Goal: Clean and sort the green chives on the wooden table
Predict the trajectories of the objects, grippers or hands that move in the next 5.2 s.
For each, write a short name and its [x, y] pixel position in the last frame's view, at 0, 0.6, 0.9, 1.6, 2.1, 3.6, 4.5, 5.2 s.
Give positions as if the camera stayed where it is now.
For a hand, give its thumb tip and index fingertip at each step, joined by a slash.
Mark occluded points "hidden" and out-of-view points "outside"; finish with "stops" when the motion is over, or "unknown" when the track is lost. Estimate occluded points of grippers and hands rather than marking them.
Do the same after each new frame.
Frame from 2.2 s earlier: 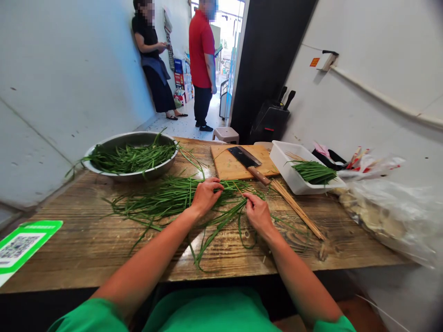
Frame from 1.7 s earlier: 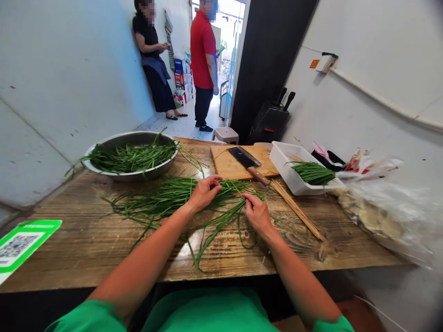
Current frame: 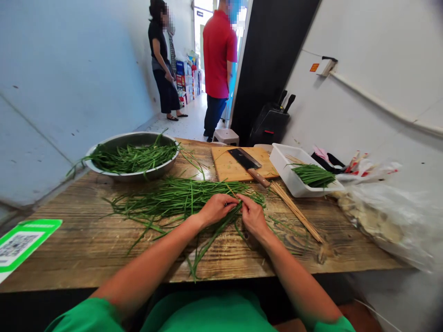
left hand: [233, 202]/[238, 202] [220, 192]/[221, 191] [222, 191]/[222, 190] [223, 191]/[223, 191] [224, 192]/[224, 191] [222, 194]/[221, 194] [222, 188]/[224, 187] [219, 188]/[223, 183]

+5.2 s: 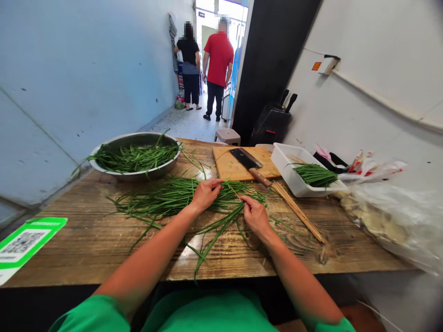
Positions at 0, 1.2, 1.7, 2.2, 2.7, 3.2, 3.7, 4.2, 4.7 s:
bamboo skewer threaded with chives: [233, 211] [233, 212] [233, 212] [234, 212] [234, 212] [235, 211] [240, 205] [249, 199] [306, 172]
loose pile of green chives: [178, 195] [178, 195] [178, 195] [178, 195] [178, 195] [189, 196] [195, 201] [197, 204] [193, 202]
single chive stalk: hidden hidden hidden [224, 179] [190, 148] hidden hidden hidden hidden
left hand: [220, 187]/[224, 183] [223, 191]/[222, 193] [222, 188]/[222, 189] [223, 181]/[224, 180] [192, 153]/[194, 158] [213, 187]/[215, 179] [215, 190]/[215, 192] [207, 185]/[205, 175] [187, 198]/[195, 188]
right hand: [247, 204]/[238, 198] [247, 204]/[239, 198] [247, 204]/[239, 198] [247, 203]/[240, 197] [248, 203]/[240, 197] [250, 202]/[243, 195] [256, 199]/[249, 191] [265, 195]/[259, 188] [330, 175]/[329, 165]

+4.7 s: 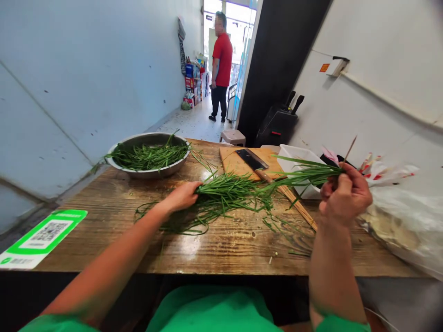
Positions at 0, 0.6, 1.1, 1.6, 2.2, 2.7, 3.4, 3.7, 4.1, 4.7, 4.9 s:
bamboo skewer threaded with chives: [315, 172] [262, 202] [251, 204] [247, 207] [243, 206] [242, 206] [242, 206] [245, 205] [248, 200] [260, 193] [250, 206]
loose pile of green chives: [202, 199] [205, 198] [195, 189] stops
left hand: [196, 195]/[204, 186] [213, 194]/[214, 180] [231, 192]/[233, 191] [235, 187]/[235, 189] [236, 182]/[237, 182] [235, 182]/[237, 181] [238, 184]/[240, 183] [245, 194]/[248, 195] [236, 190]/[238, 190] [239, 185]/[240, 183] [240, 180]/[241, 179]
right hand: [339, 176]/[338, 166] [271, 189]/[266, 183] [264, 196]/[257, 192] [261, 197]/[253, 194] [256, 197]/[248, 193] [255, 198]/[247, 194] [255, 198]/[247, 193] [256, 196]/[252, 185] [263, 192]/[257, 186] [280, 187]/[276, 179] [263, 194]/[256, 187]

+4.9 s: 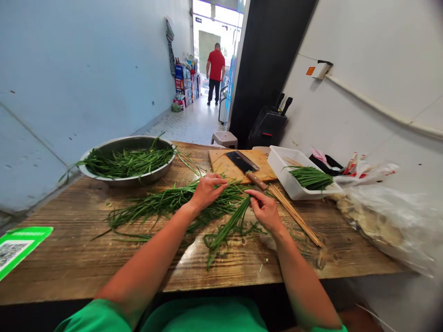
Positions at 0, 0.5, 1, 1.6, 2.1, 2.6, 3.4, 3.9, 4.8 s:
bamboo skewer threaded with chives: [238, 213] [239, 210] [234, 211] [235, 210] [236, 208] [242, 203] [233, 209] [233, 209] [237, 209]
left hand: [227, 185]/[229, 185] [219, 184]/[223, 181] [227, 187]/[229, 183] [227, 189]/[231, 185] [231, 194]/[237, 192] [212, 179]/[213, 178] [225, 183]/[224, 186] [226, 184]/[227, 189] [236, 202]/[243, 200]

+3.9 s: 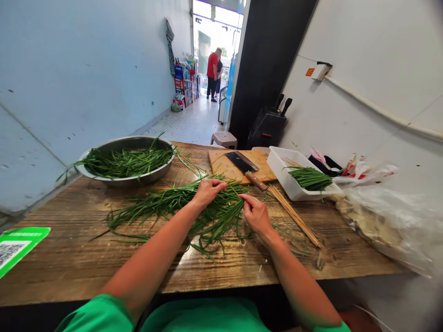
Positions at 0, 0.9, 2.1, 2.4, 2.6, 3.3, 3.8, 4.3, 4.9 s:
left hand: [226, 184]/[227, 189] [236, 203]/[243, 201] [230, 188]/[231, 185] [230, 186]/[230, 185] [229, 187]/[230, 182] [228, 187]/[230, 183] [227, 188]/[230, 184] [238, 201]/[244, 198] [221, 214]/[225, 213]
right hand: [247, 203]/[238, 196] [247, 202]/[241, 190] [249, 201]/[241, 194] [249, 202]/[240, 194] [249, 201]/[241, 194] [249, 201]/[241, 194] [248, 201]/[240, 195] [250, 201]/[243, 191] [255, 199]/[249, 191]

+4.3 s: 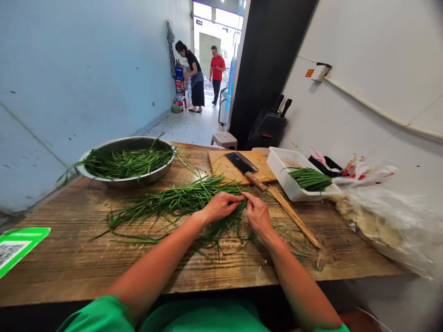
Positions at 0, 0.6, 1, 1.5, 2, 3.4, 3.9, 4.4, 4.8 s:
bamboo skewer threaded with chives: [237, 209] [239, 205] [235, 206] [233, 209] [232, 210] [277, 200] [237, 213] stops
left hand: [237, 202]/[243, 199] [221, 215]/[224, 213] [223, 182]/[224, 185] [225, 187]/[229, 184] [226, 185]/[228, 183] [223, 190]/[226, 189] [218, 191]/[218, 192] [224, 194]/[223, 194] [225, 186]/[225, 186]
right hand: [250, 201]/[242, 191] [254, 199]/[248, 191] [251, 199]/[244, 191] [247, 202]/[239, 194] [246, 203]/[237, 195] [297, 188]/[295, 177] [250, 202]/[242, 195] stops

